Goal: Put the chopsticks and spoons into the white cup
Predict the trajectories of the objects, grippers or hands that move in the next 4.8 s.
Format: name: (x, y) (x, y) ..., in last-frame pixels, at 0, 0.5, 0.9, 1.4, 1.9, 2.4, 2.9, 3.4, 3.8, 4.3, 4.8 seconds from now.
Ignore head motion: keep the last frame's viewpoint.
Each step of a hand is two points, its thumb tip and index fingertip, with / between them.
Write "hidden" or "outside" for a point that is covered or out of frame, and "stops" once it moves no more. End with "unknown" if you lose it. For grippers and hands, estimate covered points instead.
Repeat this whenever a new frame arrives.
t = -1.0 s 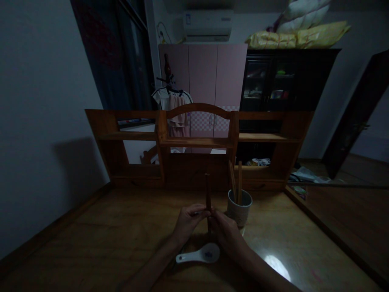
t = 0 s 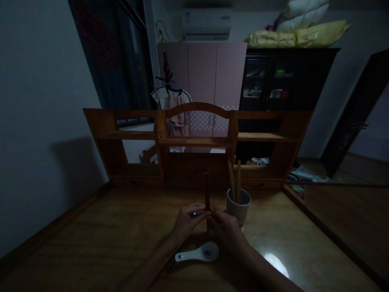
left hand: (210, 214)/(212, 209) (210, 214)/(211, 211) (210, 214)/(211, 211) (209, 214)/(210, 212) (210, 213)/(210, 212) (210, 213)/(210, 212) (210, 213)/(211, 211) (211, 217)/(213, 214) (211, 217)/(212, 217) stops
right hand: (211, 218)/(207, 218) (210, 220)/(207, 219) (210, 221)/(207, 221) (210, 221)/(207, 220) (210, 221)/(206, 220) (210, 221)/(206, 219) (210, 221)/(206, 219) (210, 221)/(207, 223) (210, 221)/(208, 223) (210, 221)/(209, 224) (211, 200)/(209, 191)

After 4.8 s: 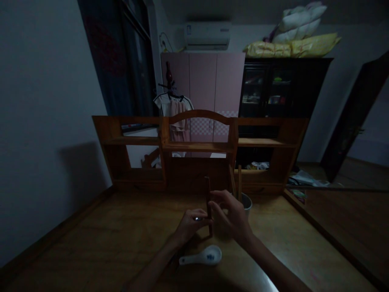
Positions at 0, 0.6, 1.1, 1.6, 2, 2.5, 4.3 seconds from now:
dark brown chopsticks: (209, 206) (219, 196) (252, 183) (250, 192) (248, 192) stops
left hand: (212, 223)/(213, 222) (211, 223)/(213, 215) (198, 206)/(201, 207) (194, 205)/(198, 206) (194, 205)/(198, 206) (195, 205)/(199, 207) (195, 213)/(194, 209)
right hand: (214, 204)/(212, 195) (224, 176)/(228, 180) (264, 163)/(267, 169) (255, 176)/(254, 177) (253, 176)/(253, 181) (250, 181)/(250, 183) (232, 253)/(218, 239)

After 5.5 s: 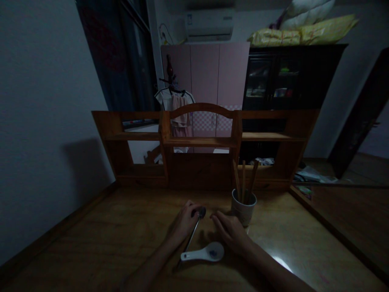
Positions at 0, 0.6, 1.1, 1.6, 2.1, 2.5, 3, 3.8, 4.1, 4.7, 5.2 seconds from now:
metal fork: hidden (196, 221) (207, 213) (210, 219) (212, 218) (211, 217) (209, 215) (210, 214) (210, 215) (207, 216) (207, 215)
left hand: (198, 212)/(203, 208) (196, 200)/(196, 197) (197, 198)/(198, 193) (199, 201)/(203, 199) (196, 201)/(202, 200) (195, 201)/(200, 199) (193, 198)/(198, 194) (193, 198)/(199, 193) (193, 197)/(198, 192) (195, 200)/(199, 194) (197, 201)/(200, 195)
right hand: (215, 219)/(214, 225) (215, 218)/(214, 223) (213, 218)/(213, 227) (212, 222)/(219, 236) (214, 221)/(221, 234) (214, 220)/(220, 232) (213, 219)/(213, 227) (215, 218)/(217, 229) (215, 219)/(216, 229) (209, 223)/(206, 220) (208, 224)/(206, 219)

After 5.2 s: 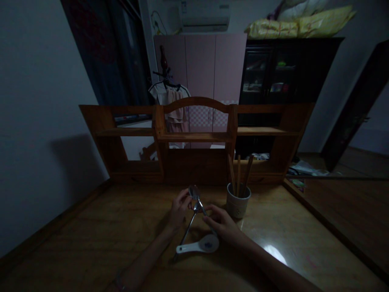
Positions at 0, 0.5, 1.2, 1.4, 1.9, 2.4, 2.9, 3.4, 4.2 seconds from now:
left hand: (192, 196)/(195, 190) (194, 196)/(197, 189) (193, 194)/(197, 192) (194, 195)/(197, 192) (193, 196)/(197, 193) (193, 196)/(197, 193) (191, 194)/(191, 203) (190, 193)/(191, 202) (197, 198)/(197, 199)
right hand: (204, 217)/(201, 213) (205, 219)/(202, 213) (206, 219)/(203, 214) (206, 219)/(203, 213) (206, 220)/(203, 215) (206, 219)/(203, 214) (206, 220)/(203, 217) (206, 221)/(202, 217) (208, 225)/(205, 225)

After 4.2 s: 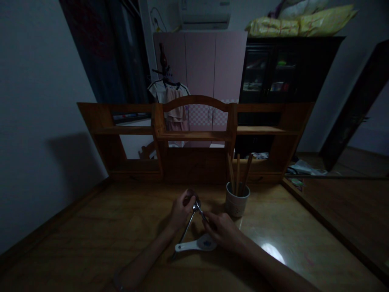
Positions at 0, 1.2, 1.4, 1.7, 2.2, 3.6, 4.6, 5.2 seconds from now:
metal fork: (201, 213) (200, 214) (200, 215) (200, 221) (189, 230) (184, 237) (210, 218) (230, 174)
left hand: (196, 197)/(196, 198) (191, 194)/(196, 192) (192, 194)/(196, 193) (192, 194)/(196, 195) (191, 195)/(194, 201) (195, 198)/(197, 207) (196, 199)/(209, 201) (201, 201)/(205, 201)
right hand: (207, 223)/(204, 223) (204, 225)/(203, 230) (203, 224)/(198, 225) (202, 225)/(196, 222) (203, 225)/(197, 222) (203, 222)/(199, 217) (218, 187)/(217, 193) (233, 156)/(230, 159)

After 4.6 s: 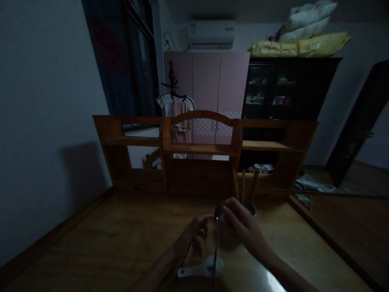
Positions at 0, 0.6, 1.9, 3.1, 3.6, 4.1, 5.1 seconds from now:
metal fork: (216, 242) (236, 192) (235, 199) hidden hidden hidden hidden
long metal spoon: (188, 251) (188, 251) (188, 251) (188, 251) (189, 252) (245, 202) hidden
left hand: (201, 219)/(214, 220) (206, 220)/(209, 219) (205, 218)/(209, 213) (197, 222)/(197, 214) unknown
right hand: (225, 208)/(223, 213) (239, 174)/(236, 177) (235, 188)/(232, 192) (212, 229)/(207, 227) (204, 221)/(202, 219) (277, 189)/(274, 189) (264, 198)/(260, 198)

